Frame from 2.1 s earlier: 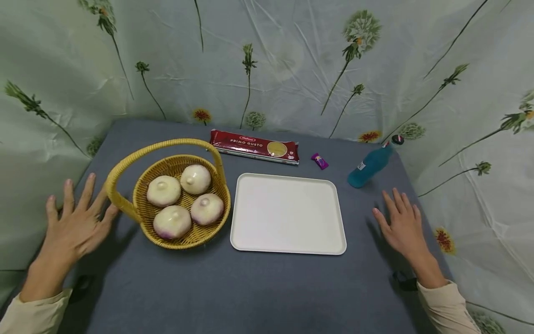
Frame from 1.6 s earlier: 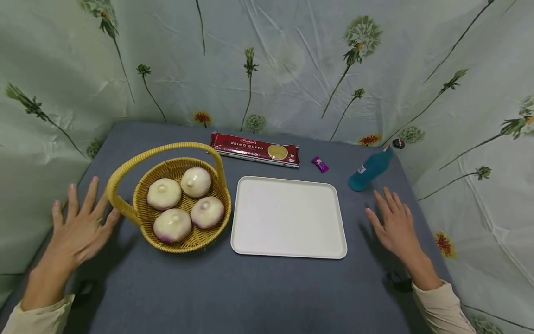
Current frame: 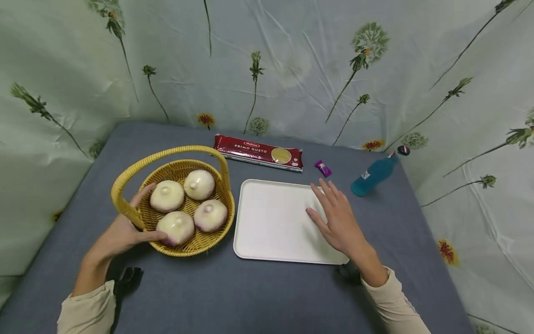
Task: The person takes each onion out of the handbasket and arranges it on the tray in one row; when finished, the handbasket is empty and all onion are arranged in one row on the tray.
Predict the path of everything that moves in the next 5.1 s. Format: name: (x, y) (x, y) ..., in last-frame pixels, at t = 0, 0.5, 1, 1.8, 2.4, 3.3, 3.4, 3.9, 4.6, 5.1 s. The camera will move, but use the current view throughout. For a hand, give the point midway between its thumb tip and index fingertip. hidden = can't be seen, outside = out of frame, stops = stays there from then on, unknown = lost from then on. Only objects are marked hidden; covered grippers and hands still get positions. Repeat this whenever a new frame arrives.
peeled white-purple onion: (210, 215) (210, 215) (210, 215) (210, 215) (209, 216) (209, 217) (209, 216) (208, 217) (215, 215) (232, 202)
right hand: (307, 198) (268, 203) (238, 205) (209, 211) (199, 215) (197, 217) (197, 217) (197, 220) (204, 219) (224, 206)

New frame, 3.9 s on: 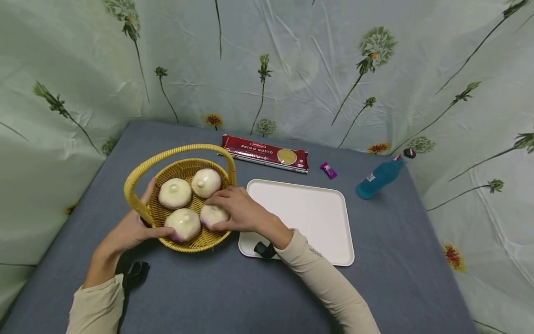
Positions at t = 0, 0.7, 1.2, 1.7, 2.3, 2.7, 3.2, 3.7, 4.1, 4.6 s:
peeled white-purple onion: (214, 215) (221, 213) (238, 200) (255, 188) (263, 184) (264, 184) (261, 188) stops
right hand: (204, 217) (211, 216) (230, 203) (247, 191) (255, 184) (256, 184) (255, 187) stops

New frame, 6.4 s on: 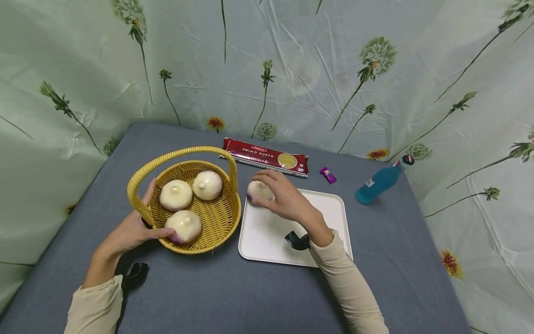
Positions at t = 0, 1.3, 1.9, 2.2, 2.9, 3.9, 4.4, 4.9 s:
right hand: (249, 191) (206, 218) (185, 224) (180, 224) stops

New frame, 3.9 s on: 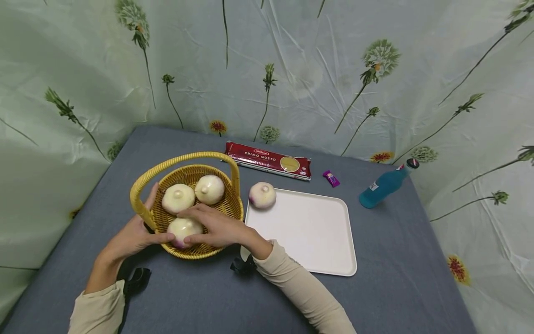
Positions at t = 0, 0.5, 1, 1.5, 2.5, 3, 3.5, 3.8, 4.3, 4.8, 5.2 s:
peeled white-purple onion: (185, 232) (186, 233) (188, 231) (191, 223) (222, 213) (246, 207) (266, 200) (278, 193) (287, 189) (292, 192) (293, 194)
right hand: (177, 229) (178, 230) (179, 228) (183, 220) (214, 211) (239, 206) (261, 198) (273, 189) (283, 184) (288, 187) (288, 189)

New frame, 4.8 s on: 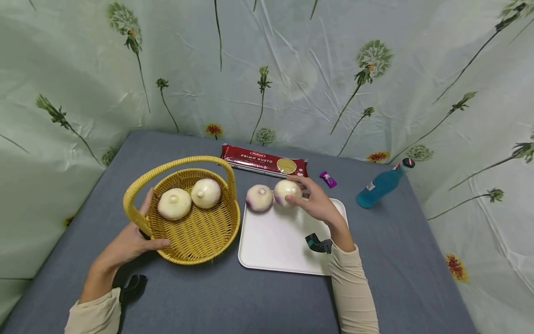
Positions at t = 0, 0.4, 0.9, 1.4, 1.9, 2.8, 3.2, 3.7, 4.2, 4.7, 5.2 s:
right hand: (284, 189) (285, 190) (284, 193) (282, 194) (283, 194) (282, 191) (275, 194) (250, 209) (220, 219) (193, 205) (187, 203)

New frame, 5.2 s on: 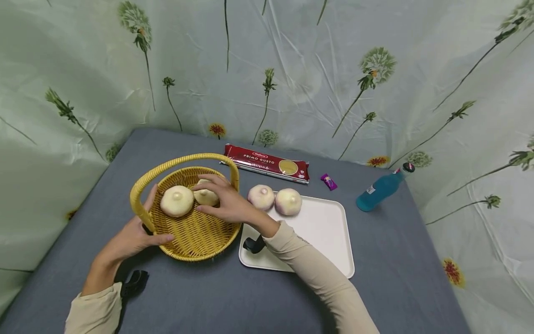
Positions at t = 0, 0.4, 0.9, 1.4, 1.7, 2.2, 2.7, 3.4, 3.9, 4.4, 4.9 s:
peeled white onion: (207, 193) (207, 193) (207, 194) (207, 202) (207, 204) (207, 209) (211, 217) (230, 219) (257, 211) (282, 205) (292, 201)
right hand: (191, 200) (192, 200) (195, 202) (195, 205) (195, 207) (197, 211) (200, 220) (219, 225) (246, 215) (271, 206) (284, 202)

